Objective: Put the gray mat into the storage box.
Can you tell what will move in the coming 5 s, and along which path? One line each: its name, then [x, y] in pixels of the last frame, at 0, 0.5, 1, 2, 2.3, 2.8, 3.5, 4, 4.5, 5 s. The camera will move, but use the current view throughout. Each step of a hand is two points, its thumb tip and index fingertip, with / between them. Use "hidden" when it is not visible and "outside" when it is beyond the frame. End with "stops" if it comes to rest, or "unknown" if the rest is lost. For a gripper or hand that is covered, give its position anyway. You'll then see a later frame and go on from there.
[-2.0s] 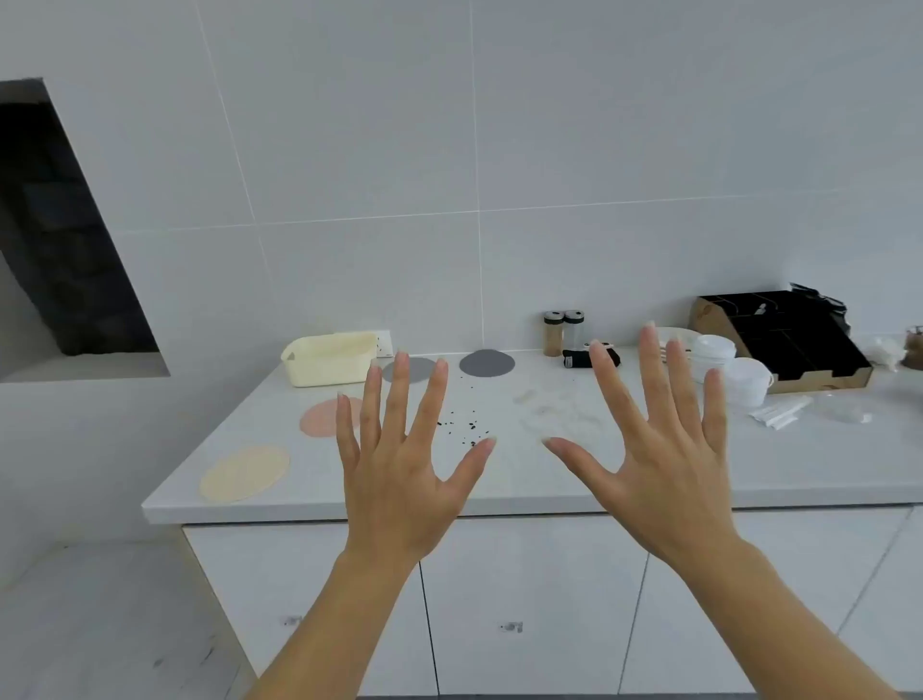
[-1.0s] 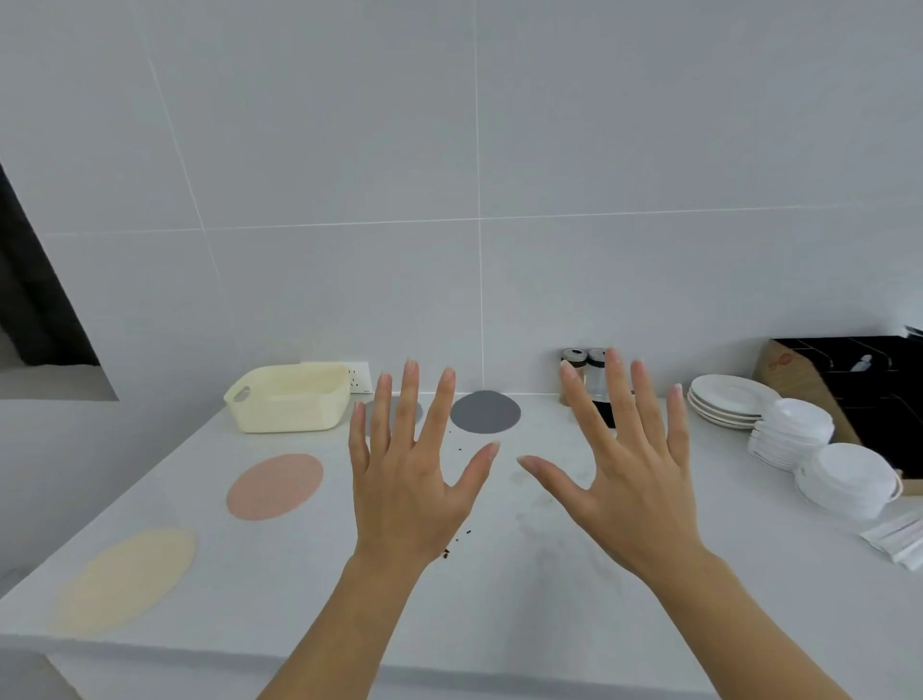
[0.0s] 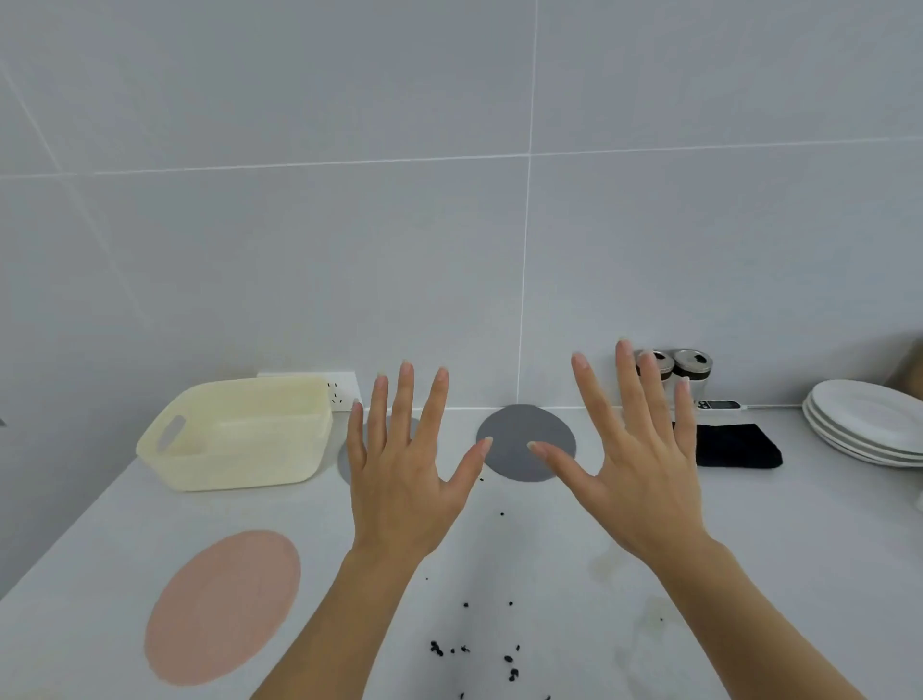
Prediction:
dark gray round mat: [525, 442] [525, 442] [525, 442] [527, 420] [491, 402] [321, 398] [226, 404] [246, 443] [240, 437] [240, 437]
left hand: [483, 433]/[438, 369] [485, 410]/[453, 369] [488, 422]/[464, 413] [503, 421]/[492, 424] [452, 395]/[449, 404] [278, 382]/[280, 386] [198, 397]/[206, 394] [214, 449]/[226, 452] [250, 366]/[236, 335] [353, 397]/[344, 358]
right hand: [537, 436]/[582, 351] [524, 415]/[556, 358] [550, 434]/[570, 408] [568, 422]/[569, 424] [537, 397]/[536, 398] [385, 381]/[383, 381] [287, 392]/[288, 395] [305, 443]/[300, 442] [273, 373]/[298, 336] [370, 387]/[399, 339]

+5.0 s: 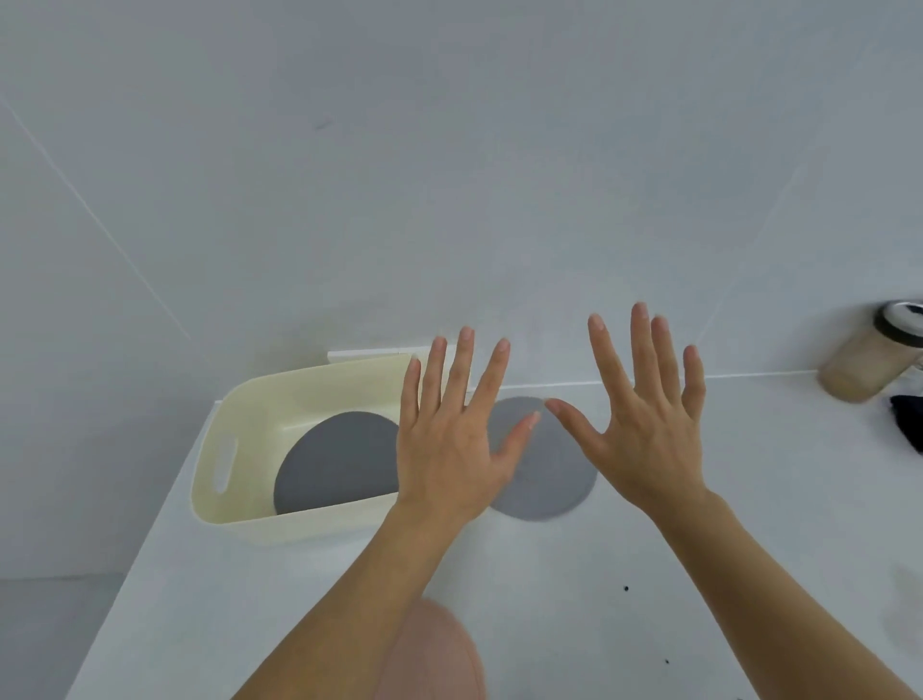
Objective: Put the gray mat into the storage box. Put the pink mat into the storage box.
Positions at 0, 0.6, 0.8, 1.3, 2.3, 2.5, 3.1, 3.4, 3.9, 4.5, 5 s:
light gray round mat: [537, 459] [537, 459] [529, 455] [533, 447] [470, 384] [380, 383] [342, 462] [344, 465] [335, 471] stops
pink round mat: [430, 661] [430, 661] [430, 661] [430, 661] [430, 661] [430, 661] [430, 661] [430, 661] [430, 661] [430, 661] outside
left hand: [528, 409]/[496, 342] [563, 455]/[530, 408] [563, 487]/[509, 440] [550, 471]/[502, 420] [397, 366]/[395, 356] [309, 353]/[305, 337] [275, 446]/[276, 442] [279, 465]/[276, 460] [237, 487]/[169, 417] [277, 699]/[225, 612] outside/[279, 691]
right hand: [553, 392]/[599, 314] [574, 426]/[603, 385] [560, 425]/[578, 411] [565, 409]/[575, 407] [526, 341]/[554, 333] [442, 341]/[465, 336] [401, 435]/[401, 418] [405, 442]/[406, 430] [312, 486]/[342, 382] [376, 672]/[407, 552] outside/[431, 620]

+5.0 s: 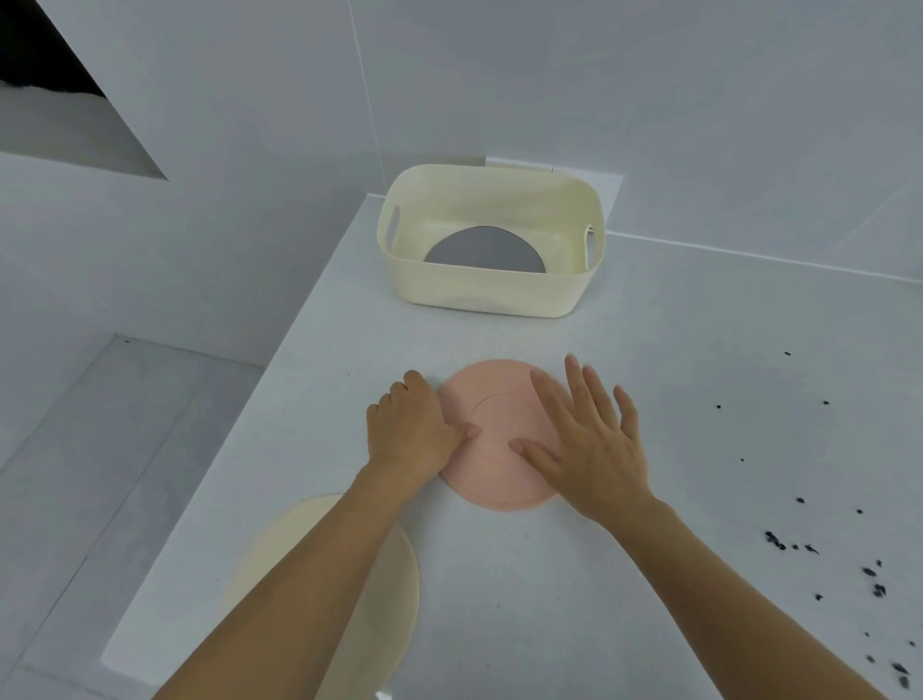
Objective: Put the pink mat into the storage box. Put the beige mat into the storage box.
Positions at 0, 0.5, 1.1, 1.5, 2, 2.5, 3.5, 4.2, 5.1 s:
pink round mat: [503, 434] [506, 433] [510, 401] [509, 177] [483, 257] [486, 269] [477, 258] stops
left hand: [481, 422]/[423, 396] [456, 419]/[453, 409] [453, 376]/[439, 370] [453, 139]/[442, 113] [431, 220]/[433, 216] [447, 229]/[441, 207] [270, 412]/[208, 351] [294, 577]/[216, 562] [281, 583]/[275, 576]
right hand: [517, 426]/[543, 386] [509, 433]/[550, 388] [566, 377]/[575, 368] [568, 149]/[582, 134] [514, 237]/[532, 233] [511, 237]/[529, 215] [372, 400]/[388, 295] [349, 549]/[343, 452] [371, 522]/[377, 499]

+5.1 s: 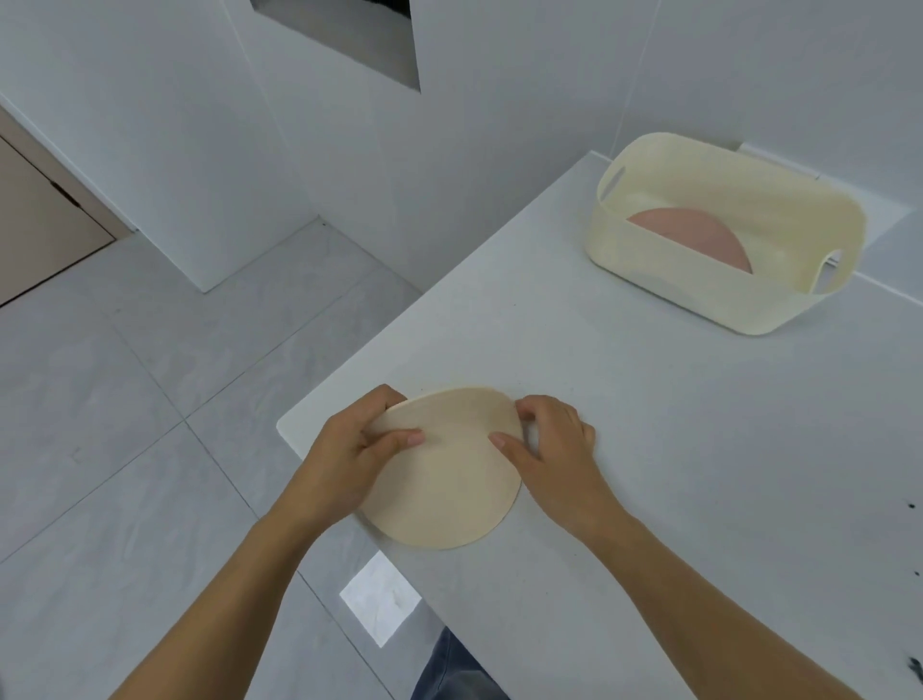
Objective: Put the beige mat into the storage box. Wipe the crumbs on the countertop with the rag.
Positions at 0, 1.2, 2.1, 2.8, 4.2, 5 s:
beige round mat: [440, 466] [771, 150] [696, 247] [719, 239] stops
left hand: [423, 430]/[421, 422] [721, 109]/[720, 84] [657, 210]/[653, 200] outside unknown
right hand: [495, 428]/[505, 413] [861, 138]/[875, 141] [749, 245]/[762, 240] outside unknown

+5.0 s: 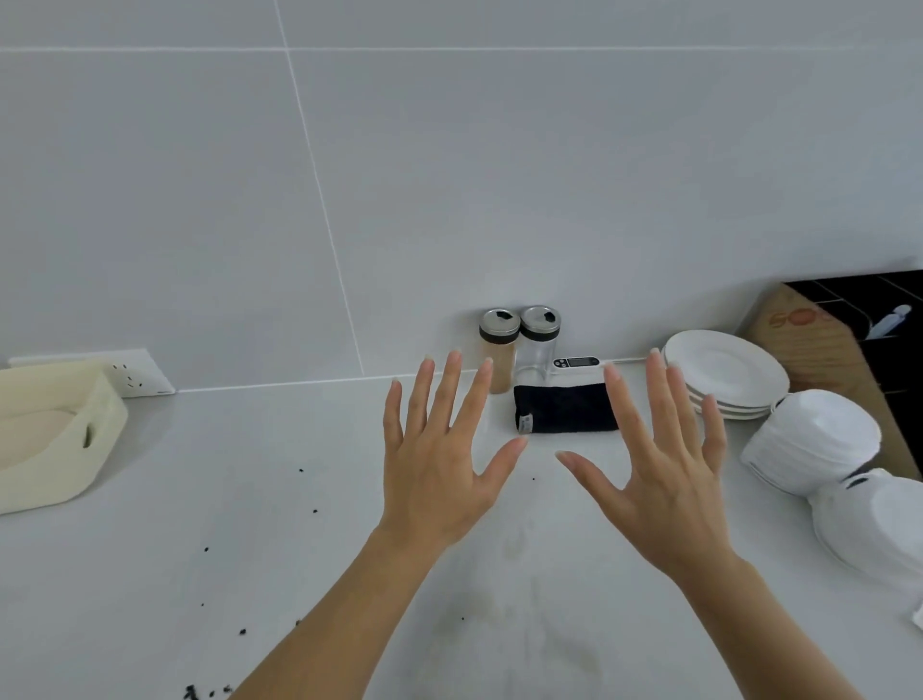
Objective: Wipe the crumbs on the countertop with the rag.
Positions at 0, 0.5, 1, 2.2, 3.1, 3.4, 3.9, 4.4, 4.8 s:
black rag: [570, 408] [570, 408] [565, 409] [565, 434] [590, 468] [608, 497] [733, 549] [702, 486] [604, 487]
left hand: [518, 429]/[483, 362] [542, 401]/[510, 361] [537, 405]/[522, 411] [552, 467]/[555, 420] [576, 434]/[575, 420] [572, 442]/[553, 419] [443, 628]/[428, 585] outside outside
right hand: [566, 440]/[613, 362] [584, 401]/[608, 351] [568, 423]/[586, 383] [598, 458]/[580, 438] [575, 455]/[553, 460] [624, 474]/[586, 467] [744, 522]/[705, 509] [677, 469]/[669, 472] [565, 496]/[555, 466]

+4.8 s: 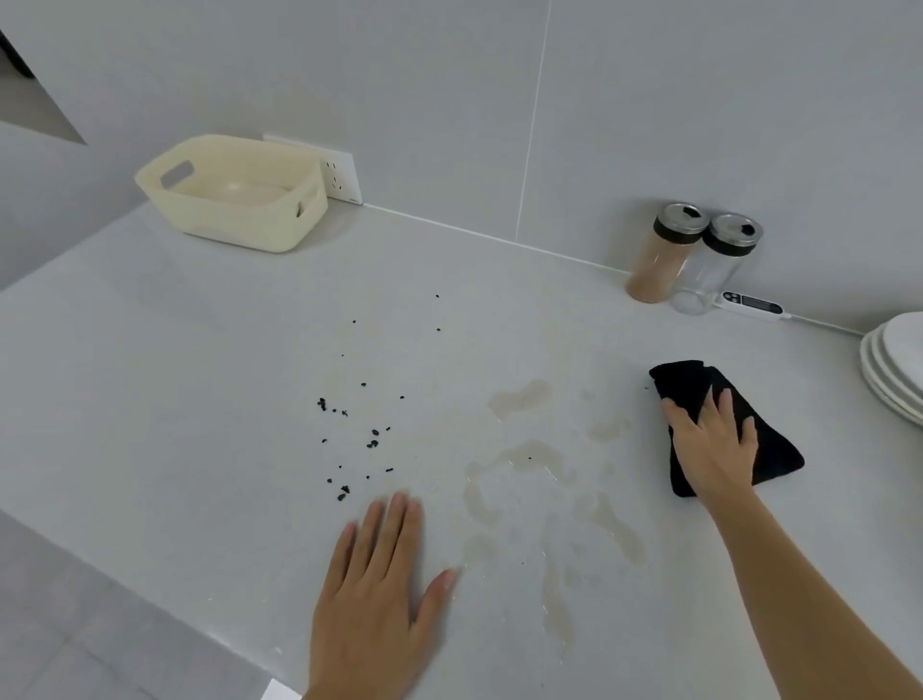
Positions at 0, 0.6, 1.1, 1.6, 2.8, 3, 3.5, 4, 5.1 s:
black rag: [720, 429] [539, 408] [496, 486] [465, 575] [602, 511] [688, 402] [663, 417] [618, 514] outside
left hand: [447, 567]/[413, 506] [445, 563]/[411, 503] [428, 550]/[404, 493] [405, 550]/[393, 498] [422, 549]/[403, 479] [464, 516]/[435, 449] [510, 501]/[480, 453] [509, 521]/[489, 469] outside/[591, 639]
right hand: [672, 415]/[673, 387] [498, 420]/[485, 386] [466, 528]/[437, 486] [443, 652]/[396, 589] [620, 514]/[579, 475] [716, 381]/[680, 370] [626, 431]/[612, 393] [572, 553]/[549, 504] outside

